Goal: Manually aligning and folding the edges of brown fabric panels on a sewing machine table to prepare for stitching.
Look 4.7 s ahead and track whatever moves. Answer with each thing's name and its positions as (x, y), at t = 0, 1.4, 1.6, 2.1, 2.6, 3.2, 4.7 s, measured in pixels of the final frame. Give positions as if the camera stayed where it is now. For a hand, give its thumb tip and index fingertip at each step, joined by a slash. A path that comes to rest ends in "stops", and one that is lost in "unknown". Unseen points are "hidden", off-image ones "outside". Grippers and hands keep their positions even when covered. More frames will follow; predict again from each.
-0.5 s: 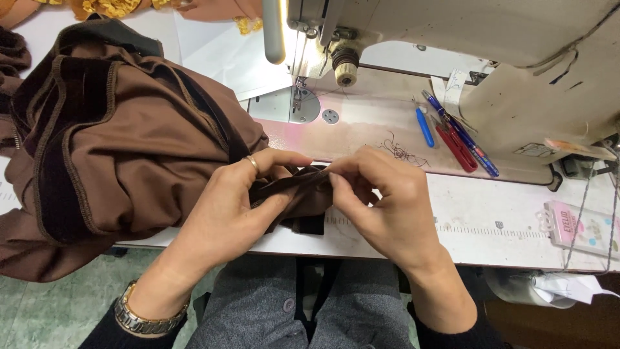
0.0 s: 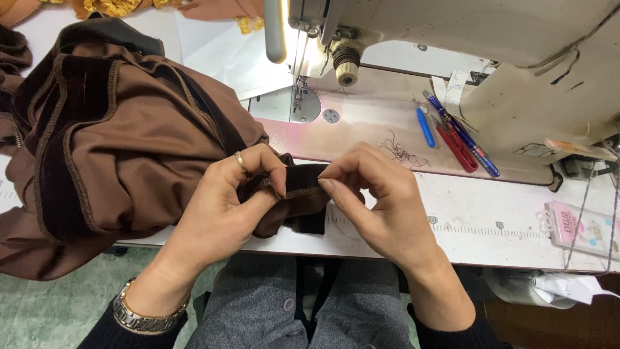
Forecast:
left hand: (278, 188)/(278, 192) (276, 186)/(284, 187) (281, 186)/(288, 185) (283, 191)/(286, 188) (308, 194)/(294, 186) (291, 191)/(306, 187) (292, 194)/(283, 167)
right hand: (323, 179)/(329, 187) (349, 165)/(355, 173) (323, 183)/(321, 174) (321, 185)/(322, 185) (325, 185)/(329, 187) (319, 194)/(317, 189) (336, 170)/(337, 176)

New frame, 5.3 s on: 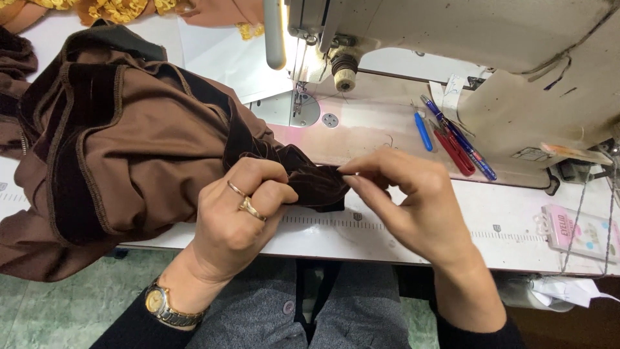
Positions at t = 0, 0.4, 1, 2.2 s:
left hand: (277, 177)/(288, 194) (291, 187)/(290, 203) (295, 195)/(289, 206) (284, 192)/(295, 201)
right hand: (347, 179)/(342, 174) (313, 189)/(306, 184) (310, 191)/(318, 193) (306, 204)/(296, 184)

